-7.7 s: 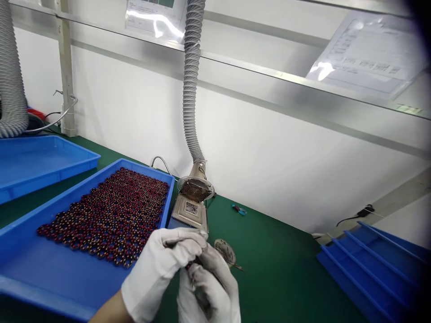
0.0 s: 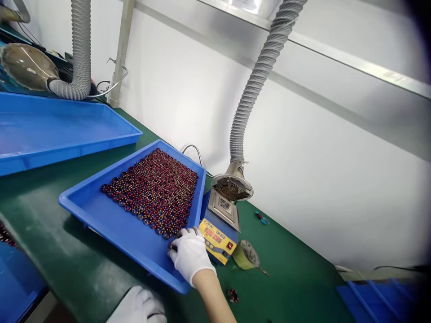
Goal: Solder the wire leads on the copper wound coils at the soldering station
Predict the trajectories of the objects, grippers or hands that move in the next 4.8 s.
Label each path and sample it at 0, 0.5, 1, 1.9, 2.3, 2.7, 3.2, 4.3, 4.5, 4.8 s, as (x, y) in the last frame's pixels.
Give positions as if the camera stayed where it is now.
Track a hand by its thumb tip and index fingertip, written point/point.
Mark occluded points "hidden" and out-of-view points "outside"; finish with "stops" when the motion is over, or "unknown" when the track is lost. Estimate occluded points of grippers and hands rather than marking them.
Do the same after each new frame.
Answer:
copper wound ring coil: (172, 247) (173, 238) (173, 238) hidden hidden hidden hidden hidden hidden hidden
copper wound ring coil: (232, 295) (232, 295) (276, 274) (304, 273) (289, 268) (295, 270) (257, 263) (282, 270) (269, 264) (285, 277)
right hand: (170, 249)/(172, 246) (237, 272)/(232, 272) (277, 279)/(269, 259) (291, 271)/(284, 254) (270, 259)/(266, 247) (303, 276)/(279, 252) (261, 249)/(250, 244) (273, 264)/(268, 255) (276, 266)/(263, 252) (276, 267)/(259, 250)

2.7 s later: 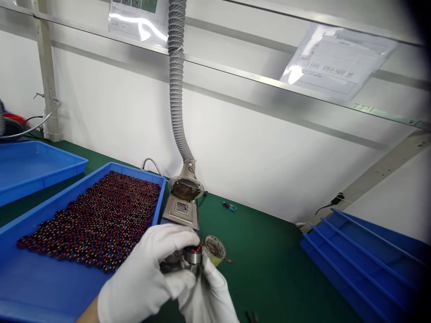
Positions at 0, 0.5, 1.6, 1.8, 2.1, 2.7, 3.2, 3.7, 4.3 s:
copper wound ring coil: (193, 254) (184, 261) (184, 259) (184, 258) (183, 266) (185, 269) (186, 257) (188, 264) (182, 269)
left hand: (179, 263)/(194, 239) (163, 232)/(169, 231) (174, 248)/(178, 253) (167, 237)/(168, 230) (174, 247)/(179, 260) (165, 247)/(164, 250) (167, 250)/(172, 256) (168, 230)/(170, 229) (182, 248)/(184, 239)
right hand: (205, 257)/(190, 242) (188, 244)/(182, 243) (189, 256)/(190, 248) (190, 257)/(185, 246) (191, 257)/(183, 246) (189, 251)/(181, 248) (184, 261)/(195, 255) (180, 263)/(191, 285) (176, 270)/(184, 287)

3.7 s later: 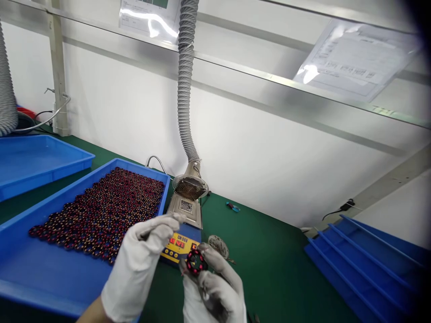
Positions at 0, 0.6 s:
left hand: (177, 227)/(179, 227) (190, 246)/(192, 237)

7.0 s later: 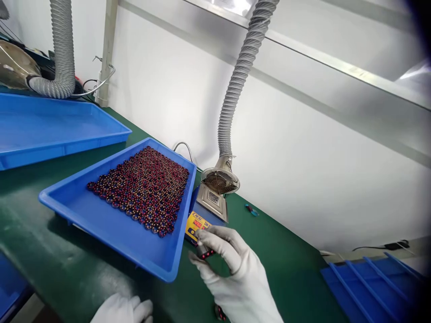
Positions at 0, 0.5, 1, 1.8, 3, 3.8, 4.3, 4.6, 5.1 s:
copper wound ring coil: (205, 250) (158, 243) (165, 241) (165, 241) hidden hidden hidden hidden hidden
copper wound ring coil: (220, 312) (220, 312) (220, 312) (236, 260) (263, 253) (247, 242) (243, 243) (242, 240) (259, 243)
right hand: (199, 250)/(196, 239) (158, 246)/(157, 245) (175, 247)/(173, 240) (238, 267)/(236, 249) (302, 259)/(287, 244) (254, 246)/(241, 229) (237, 236)/(232, 229) (248, 233)/(242, 230) (274, 246)/(256, 232)

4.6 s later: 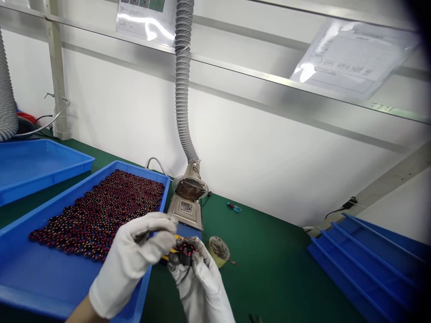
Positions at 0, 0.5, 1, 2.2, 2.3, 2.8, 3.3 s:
copper wound ring coil: (185, 253) (199, 252) (198, 260) (188, 272) (190, 274) stops
left hand: (171, 238)/(178, 236) (174, 242)/(181, 232) (193, 269)/(198, 249) (173, 247)/(177, 238) (178, 270)/(189, 259) (177, 275)/(190, 269) (173, 262)/(179, 247)
right hand: (194, 243)/(192, 241) (208, 251)/(194, 241) (207, 252)/(192, 242) (191, 247)/(189, 250) (192, 249)/(190, 250) (194, 247)/(186, 251) (194, 252)/(187, 252)

